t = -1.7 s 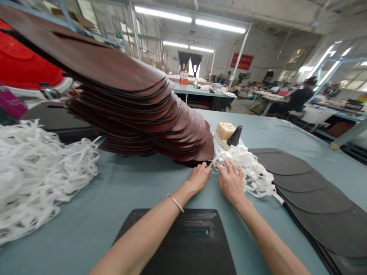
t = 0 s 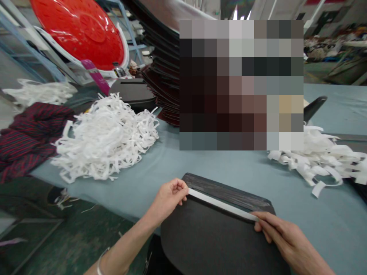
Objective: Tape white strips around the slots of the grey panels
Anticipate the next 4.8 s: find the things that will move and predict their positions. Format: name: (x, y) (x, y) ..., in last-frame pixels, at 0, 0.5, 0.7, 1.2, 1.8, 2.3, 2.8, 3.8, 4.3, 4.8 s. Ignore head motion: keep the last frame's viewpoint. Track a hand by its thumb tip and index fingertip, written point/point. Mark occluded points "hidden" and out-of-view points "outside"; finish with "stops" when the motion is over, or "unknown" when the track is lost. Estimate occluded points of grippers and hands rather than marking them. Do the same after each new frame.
wide white tape strip: (221, 205) (228, 200) (229, 200) (228, 198) (224, 197) (226, 187) (230, 186) (226, 187) (230, 189) (223, 186)
left hand: (190, 188)/(187, 191) (188, 181)/(189, 185) (187, 181)/(188, 184) (186, 180)/(187, 183) (193, 196)/(200, 185) (200, 189)/(205, 176) (199, 185)/(199, 171) (196, 176)/(203, 168) (195, 176)/(202, 168) (252, 216)/(260, 209)

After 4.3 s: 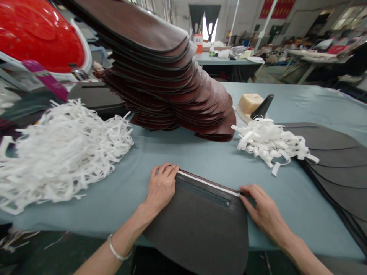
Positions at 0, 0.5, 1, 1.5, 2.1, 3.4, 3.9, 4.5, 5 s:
wide white tape strip: (208, 183) (200, 178) stops
left hand: (173, 177)/(180, 168) (225, 202)/(232, 195) (226, 202)/(230, 189) (230, 206)/(235, 192) (212, 196)/(212, 186) (212, 195)/(213, 185) (204, 192)/(203, 188) (117, 161)/(122, 156) (110, 169)/(115, 164)
right hand: (242, 197)/(240, 192) (238, 191)/(238, 196) (240, 191)/(238, 196) (242, 202)/(234, 197) (239, 198)/(237, 195) (228, 196)/(218, 188) unknown

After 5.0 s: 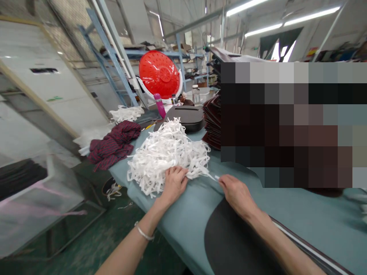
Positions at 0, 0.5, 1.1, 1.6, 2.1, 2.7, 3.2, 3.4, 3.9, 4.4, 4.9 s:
narrow white tape strip: (211, 176) (262, 236) outside (283, 270) (289, 268) (284, 263) (287, 265) (285, 265) (278, 260) (271, 259) (265, 249)
left hand: (185, 177)/(188, 174) (256, 232)/(256, 235) (252, 265)/(249, 274) (241, 234)/(242, 242) (238, 231)/(241, 238) (237, 229)/(237, 236) (241, 231)/(238, 238) (240, 230)/(236, 236) (242, 249)/(255, 243) (223, 214)/(220, 195) (222, 209)/(222, 198)
right hand: (222, 182)/(219, 186) (274, 243)/(275, 252) outside outside outside outside outside outside outside/(282, 268) (260, 251)/(254, 251) (270, 252)/(272, 258)

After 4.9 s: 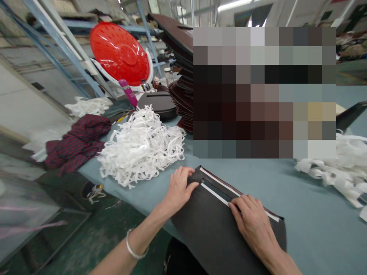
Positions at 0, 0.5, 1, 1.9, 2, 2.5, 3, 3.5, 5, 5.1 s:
grey slotted panel: (228, 228) (228, 228) (228, 228) (228, 228) (228, 228) (228, 228) (228, 228) (228, 228) (239, 200) (238, 203)
narrow white tape strip: (228, 203) (226, 202) (226, 204) (227, 207) (227, 207) (230, 205) (232, 209) (232, 210) (235, 214) (235, 214)
left hand: (195, 182)/(195, 173) (196, 189)/(198, 184) (200, 192)/(207, 187) (202, 194)/(209, 190) (202, 194)/(208, 190) (201, 193)/(206, 190) (199, 193)/(205, 192) (195, 193)/(205, 190) (178, 163)/(181, 152) (172, 163)/(173, 149)
right hand: (231, 204)/(234, 208) (208, 187)/(203, 186) (213, 198)/(208, 194) (265, 240)/(254, 230) (257, 231)/(249, 225) (219, 206)/(215, 201) (272, 252)/(261, 244) (273, 250)/(260, 244) (207, 198)/(207, 193) (197, 184)/(195, 179)

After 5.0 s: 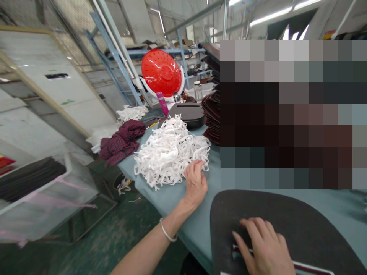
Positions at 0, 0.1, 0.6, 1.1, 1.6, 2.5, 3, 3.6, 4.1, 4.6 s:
narrow white tape strip: hidden hidden hidden (209, 166) (239, 188) (282, 255) (270, 266) (269, 263) (268, 265) (266, 261)
left hand: (204, 175)/(208, 164) (198, 174)/(201, 160) (204, 177)/(208, 168) (200, 177)/(206, 168) (197, 173)/(201, 167) (253, 238)/(253, 245) (221, 230)/(223, 236) (217, 227)/(219, 232) (219, 226)/(221, 227) (227, 257)/(238, 239)
right hand: (235, 222)/(235, 216) (224, 203)/(221, 197) (229, 185)/(227, 190) (213, 161)/(212, 163) (261, 192)/(265, 202) (321, 274)/outside outside outside outside outside

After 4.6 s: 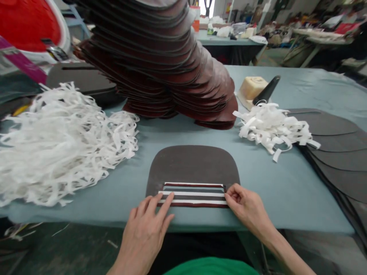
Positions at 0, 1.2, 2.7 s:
narrow white tape strip: (194, 194) (184, 188) (196, 187)
left hand: (167, 212)/(173, 194) (163, 194)/(173, 180) (163, 185)/(168, 172)
right hand: (227, 195)/(229, 200) (201, 194)/(197, 192) (183, 185)/(178, 181)

